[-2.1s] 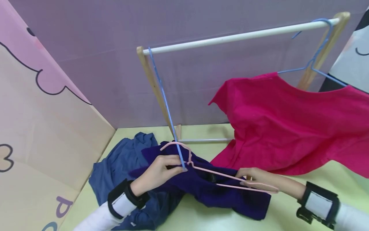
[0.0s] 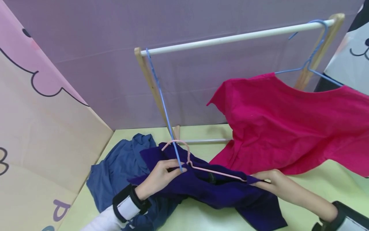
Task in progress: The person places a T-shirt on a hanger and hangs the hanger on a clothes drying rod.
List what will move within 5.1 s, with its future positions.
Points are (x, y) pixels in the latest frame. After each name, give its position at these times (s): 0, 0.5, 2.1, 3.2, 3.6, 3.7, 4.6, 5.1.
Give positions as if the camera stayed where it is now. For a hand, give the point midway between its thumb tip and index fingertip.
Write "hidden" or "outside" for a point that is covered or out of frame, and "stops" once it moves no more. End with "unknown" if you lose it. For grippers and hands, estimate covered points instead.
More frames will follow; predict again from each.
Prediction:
dark purple T-shirt: (213, 189) (217, 197) (226, 182) (264, 144) (269, 128) (272, 126) (272, 131) (270, 133)
pink hanger: (193, 167) (203, 171) (234, 157) (266, 91) (275, 62) (275, 61) (275, 70) (273, 71)
left hand: (187, 169) (196, 171) (189, 162) (176, 165) (176, 168) (176, 168) (176, 173) (172, 173)
right hand: (250, 184) (241, 185) (276, 180) (310, 126) (320, 99) (320, 96) (316, 102) (311, 103)

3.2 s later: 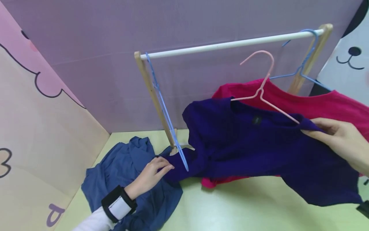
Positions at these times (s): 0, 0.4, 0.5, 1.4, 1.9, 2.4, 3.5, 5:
dark purple T-shirt: (259, 146) (264, 131) (267, 129) (267, 134) (265, 136) stops
pink hanger: (261, 95) (269, 68) (269, 66) (269, 75) stops
slate blue T-shirt: (127, 175) (127, 175) (127, 175) (127, 175) (127, 175) (127, 175) (133, 181) (163, 181)
left hand: (173, 167) (173, 170) (173, 171) (174, 175) (169, 175) (155, 178) (148, 203) (167, 147)
right hand: (303, 129) (311, 103) (311, 100) (308, 106) (304, 107) (281, 128) (256, 178) (250, 178)

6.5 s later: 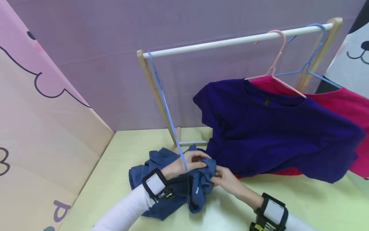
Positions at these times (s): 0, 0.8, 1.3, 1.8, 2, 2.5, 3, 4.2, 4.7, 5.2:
slate blue T-shirt: (176, 186) (170, 175) (174, 172) (187, 177) (190, 175) (198, 176) (207, 176) (200, 182) (194, 183) (194, 184)
blue hanger: (164, 99) (164, 99) (164, 99) (164, 99) (164, 99) (164, 99) (164, 99) (164, 99) (164, 100) (169, 93)
left hand: (209, 161) (197, 192) (197, 187) (172, 169) (166, 160) (165, 148) (177, 159) (180, 153) (179, 155) (182, 156)
right hand: (208, 173) (215, 169) (223, 158) (246, 151) (251, 150) (252, 163) (262, 158) (211, 142) (175, 131) (189, 114)

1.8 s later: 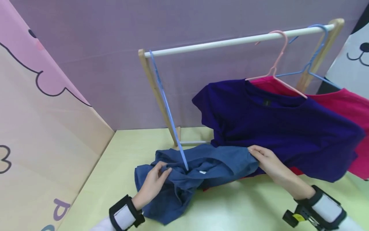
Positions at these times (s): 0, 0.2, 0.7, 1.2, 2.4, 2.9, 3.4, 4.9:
slate blue T-shirt: (187, 176) (190, 175) (199, 175) (208, 175) (200, 182) (194, 183) (195, 183) (190, 185)
blue hanger: (165, 99) (165, 99) (165, 99) (165, 99) (165, 99) (165, 100) (169, 92) (269, 91)
left hand: (172, 168) (166, 159) (165, 147) (177, 158) (181, 153) (180, 154) (182, 156) (173, 162)
right hand: (246, 151) (252, 150) (252, 163) (262, 158) (211, 142) (176, 130) (190, 113) (305, 123)

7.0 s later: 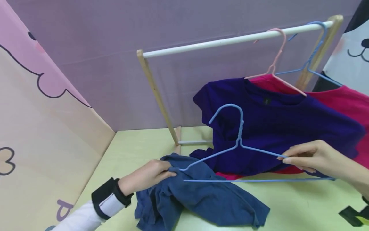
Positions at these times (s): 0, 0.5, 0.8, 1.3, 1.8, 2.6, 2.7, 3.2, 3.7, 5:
slate blue T-shirt: (193, 190) (195, 191) (196, 190) (197, 189) (197, 187) (190, 182) (191, 181) (190, 181) (190, 181) (201, 183)
blue hanger: (239, 148) (234, 149) (232, 147) (211, 157) (196, 157) (186, 146) (185, 144) (183, 142) (180, 141) (180, 162)
left hand: (172, 176) (183, 178) (182, 175) (189, 169) (193, 164) (186, 153) (186, 151) (185, 147) (181, 147) (180, 170)
right hand: (285, 160) (277, 163) (275, 162) (253, 168) (233, 168) (242, 147) (241, 146) (211, 171) (220, 187) (251, 171)

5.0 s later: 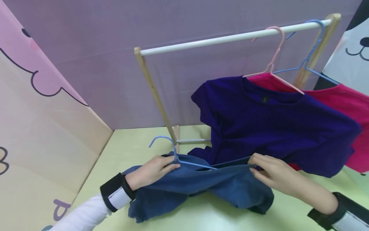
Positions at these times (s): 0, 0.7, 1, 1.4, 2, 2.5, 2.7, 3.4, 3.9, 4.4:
slate blue T-shirt: (199, 182) (194, 189) (193, 190) (199, 188) (205, 189) (210, 185) (212, 181) (231, 148) (244, 127) hidden
blue hanger: (179, 161) (189, 166) (190, 167) (205, 157) (214, 158) (223, 146) (228, 140) (253, 91) (252, 57) hidden
left hand: (178, 168) (186, 172) (186, 173) (181, 169) (183, 164) (178, 154) (175, 153) (174, 157) (176, 158) unknown
right hand: (249, 169) (224, 171) (224, 178) (243, 174) (254, 179) (261, 172) (266, 166) (294, 125) (291, 92) unknown

